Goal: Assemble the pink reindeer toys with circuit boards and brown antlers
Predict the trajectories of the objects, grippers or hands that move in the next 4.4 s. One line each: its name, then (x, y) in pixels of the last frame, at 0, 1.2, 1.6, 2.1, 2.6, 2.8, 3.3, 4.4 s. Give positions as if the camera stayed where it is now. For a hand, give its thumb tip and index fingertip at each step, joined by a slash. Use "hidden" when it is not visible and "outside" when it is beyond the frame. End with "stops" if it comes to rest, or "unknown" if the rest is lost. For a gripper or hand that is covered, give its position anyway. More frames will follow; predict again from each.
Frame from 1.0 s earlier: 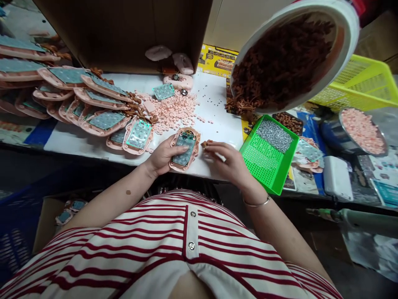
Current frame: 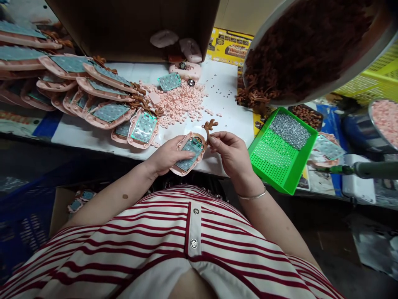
brown antler piece: (210, 129) (205, 139) (206, 140) (206, 140) (206, 141) (204, 140) (205, 141) (201, 136)
left hand: (200, 155)/(197, 143) (201, 161)/(202, 151) (198, 160)/(201, 153) (199, 160)/(202, 154) (199, 162)/(201, 155) (199, 162)/(201, 154) (200, 162)/(202, 152) (201, 162)/(200, 150)
right hand: (208, 138)/(210, 138) (208, 137)/(208, 132) (207, 137)/(207, 132) (206, 138)/(207, 132) (205, 140)/(206, 133) (203, 138)/(205, 134) (208, 134)/(206, 132) (216, 145)/(210, 143)

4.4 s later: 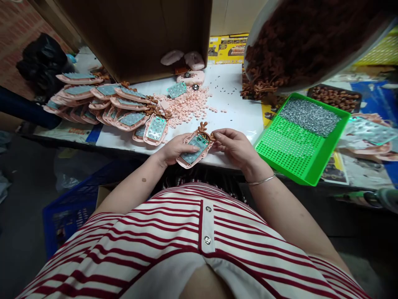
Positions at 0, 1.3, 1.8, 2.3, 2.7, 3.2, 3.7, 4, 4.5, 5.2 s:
pink toy shell with fitted circuit board: (195, 149) (142, 120) stops
brown antler piece: (203, 130) (152, 105) stops
pink toy shell: (172, 57) (172, 57) (173, 43) (175, 21) outside (184, 75) (191, 107) (192, 119) (210, 151) (212, 152)
green circuit board with brown back: hidden hidden hidden hidden (192, 48) (205, 126) (204, 145) (204, 154) hidden hidden
small round black speaker: hidden hidden hidden hidden hidden (222, 123) (223, 133) (224, 139) (226, 137) (226, 136)
pink toy shell: (194, 61) (194, 61) (194, 61) (197, 67) (199, 73) stops
left hand: (202, 151)/(204, 143) (167, 71)/(163, 57) unknown
right hand: (214, 135)/(213, 136) (209, 139)/(207, 145) (211, 137)/(208, 146) (211, 136)/(208, 144) (212, 137)/(209, 143) (224, 131)/(220, 131) (216, 141)/(209, 136) (220, 143)/(221, 135) (231, 145)/(218, 129) (228, 142)/(225, 137)

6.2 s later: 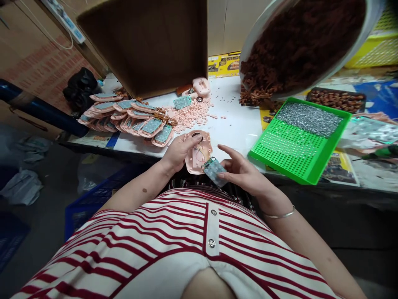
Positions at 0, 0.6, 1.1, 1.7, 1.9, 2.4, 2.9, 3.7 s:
pink toy shell: (198, 153) (198, 171) (199, 169) (203, 171) (203, 171) (203, 172) (204, 172) (204, 165)
green circuit board with brown back: (215, 172) (229, 144) (218, 138) (218, 161) (222, 160) (222, 148) (221, 151) (207, 167)
small round black speaker: (197, 137) (203, 157) (205, 155) (204, 156) (205, 156) (205, 157) (206, 156) (203, 150)
left hand: (207, 137)/(206, 140) (208, 149)/(213, 162) (214, 162)/(213, 159) (211, 161)/(211, 156) (210, 163)/(213, 157) (212, 164)/(215, 161) (210, 165)/(211, 162) (208, 158)/(212, 152)
right hand: (218, 173)/(214, 147) (226, 142)/(232, 156) (218, 136)/(222, 149) (222, 163)/(213, 158) (221, 163)/(213, 158) (220, 152)/(221, 149) (223, 157)/(217, 153) (215, 177)/(204, 173)

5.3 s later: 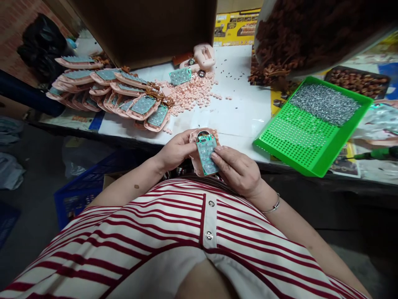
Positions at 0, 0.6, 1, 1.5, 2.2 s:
pink toy shell: (205, 152) (200, 153) (198, 154) (204, 151) (214, 142)
green circuit board with brown back: (208, 154) (205, 155) (200, 154) (205, 152) (215, 143)
right hand: (216, 165)/(208, 156) (214, 165)/(203, 156) (210, 167)/(198, 151) (197, 168)/(204, 134) (218, 151)/(216, 128)

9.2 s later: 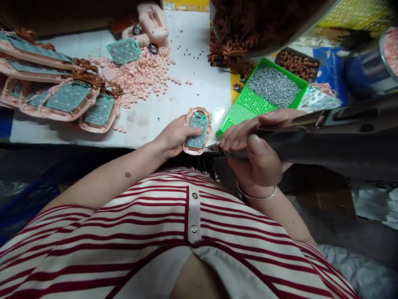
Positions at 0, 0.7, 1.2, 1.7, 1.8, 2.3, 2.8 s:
pink toy shell: (197, 131) (197, 131) (188, 132) (142, 121) (139, 121) (142, 119) (143, 120)
green circuit board with brown back: (197, 132) (197, 132) (188, 132) (142, 121) (139, 121) (142, 120) (143, 120)
left hand: (208, 135)/(207, 119) (207, 135)/(208, 118) (195, 133)/(198, 124) (146, 120)/(151, 110) (143, 119)/(151, 110) (145, 116)/(156, 108) (149, 115)/(154, 109)
right hand: (237, 138)/(239, 129) (223, 144)/(245, 131) (360, 138)/(383, 102) (195, 84)/(193, 70) (202, 71)/(202, 63) (221, 59)/(219, 59) (205, 31)/outside

